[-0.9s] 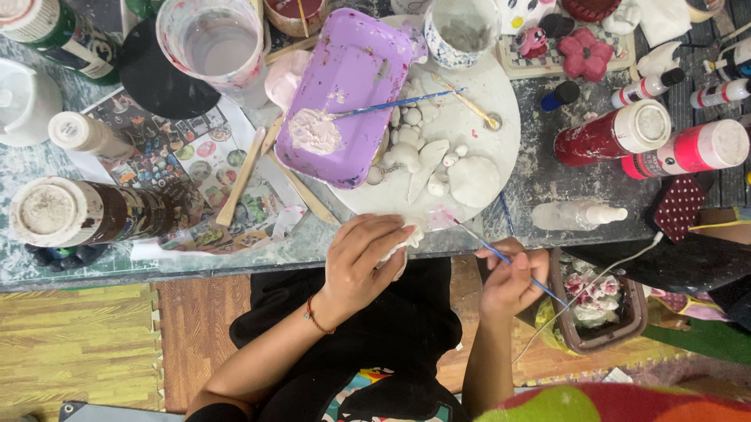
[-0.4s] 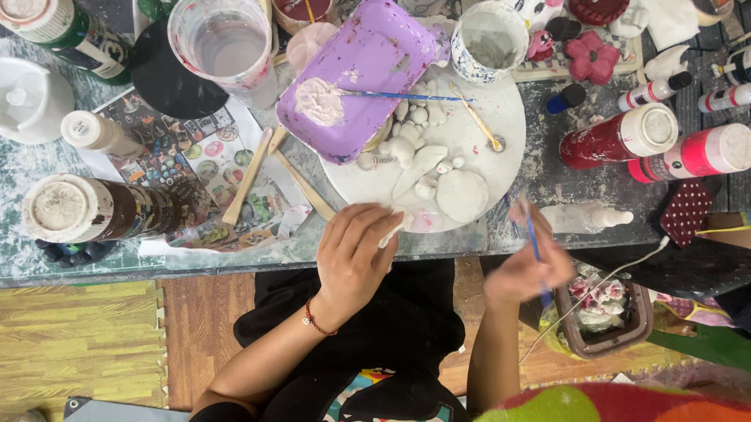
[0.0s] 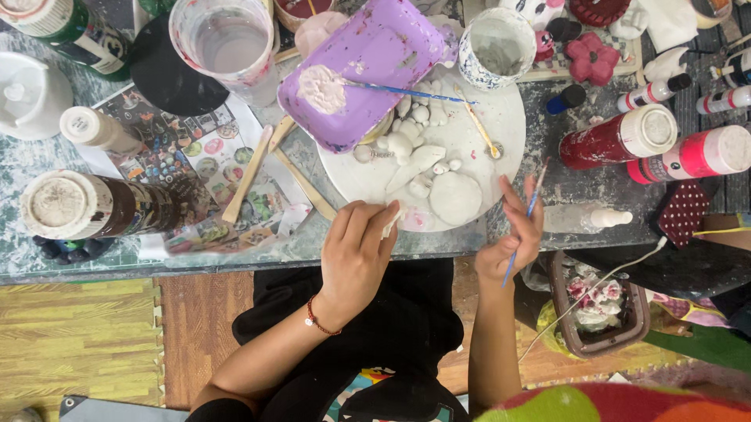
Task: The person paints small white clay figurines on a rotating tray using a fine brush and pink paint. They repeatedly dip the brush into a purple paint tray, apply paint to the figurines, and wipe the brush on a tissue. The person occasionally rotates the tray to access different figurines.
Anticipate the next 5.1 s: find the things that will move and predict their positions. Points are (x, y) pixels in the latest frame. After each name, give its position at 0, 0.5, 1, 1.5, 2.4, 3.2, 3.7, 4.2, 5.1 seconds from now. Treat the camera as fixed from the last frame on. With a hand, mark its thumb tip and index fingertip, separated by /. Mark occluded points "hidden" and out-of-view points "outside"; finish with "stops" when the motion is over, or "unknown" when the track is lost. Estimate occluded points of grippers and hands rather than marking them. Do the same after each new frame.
fine blue paintbrush: (524, 223) (513, 225) (508, 220) (511, 225) (542, 313) (509, 329) (505, 312) (483, 317) (514, 224)
paint-stained white tissue: (391, 225) (407, 220) (406, 229) (404, 238) (386, 284) (413, 315) (413, 315) (405, 313) (331, 248)
left hand: (392, 230)/(394, 203) (406, 229)/(409, 197) (412, 232)/(423, 215) (384, 248)/(402, 228) (388, 260)/(398, 245) (424, 301)/(440, 280) (423, 300)/(427, 286) (415, 285)/(415, 278) (322, 222)/(324, 196)
right hand: (512, 235)/(506, 208) (503, 235)/(499, 205) (498, 232)/(494, 202) (503, 234)/(497, 205) (559, 329)/(534, 296) (522, 329)/(509, 309) (532, 314)/(502, 302) (499, 326)/(482, 306) (495, 212)/(507, 211)

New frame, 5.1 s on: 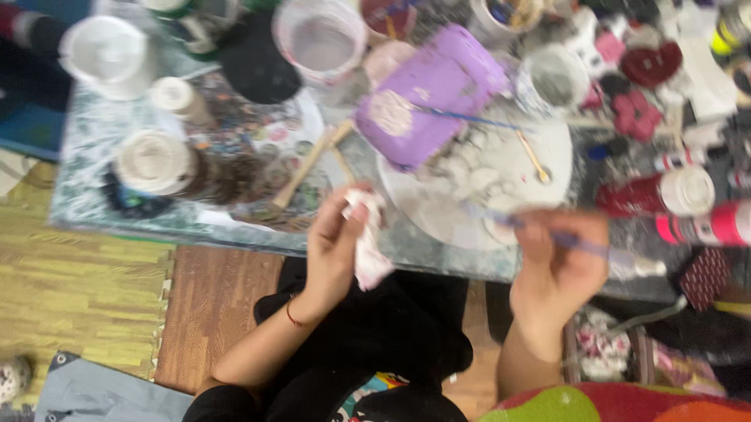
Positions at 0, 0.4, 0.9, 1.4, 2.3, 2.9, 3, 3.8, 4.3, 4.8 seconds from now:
fine blue paintbrush: (552, 234) outside (513, 111) (537, 279) (535, 251) (516, 237) (521, 239) (540, 275) (515, 281) (518, 285)
paint-stained white tissue: (367, 238) (298, 181) (378, 253) (432, 266) (421, 262) stops
left hand: (362, 212)/(367, 187) (288, 163)/(293, 126) (369, 215)/(382, 216) (431, 265)/(433, 256) (432, 258)/(430, 242) stops
right hand: (536, 221)/(546, 222) outside/(345, 8) (536, 103)/(519, 113) (560, 286)/(546, 276) (529, 238)/(523, 245) (514, 222)/(514, 233) (512, 224)/(513, 236) (533, 267)/(527, 262) (519, 283)/(515, 270) (523, 285)/(519, 275)

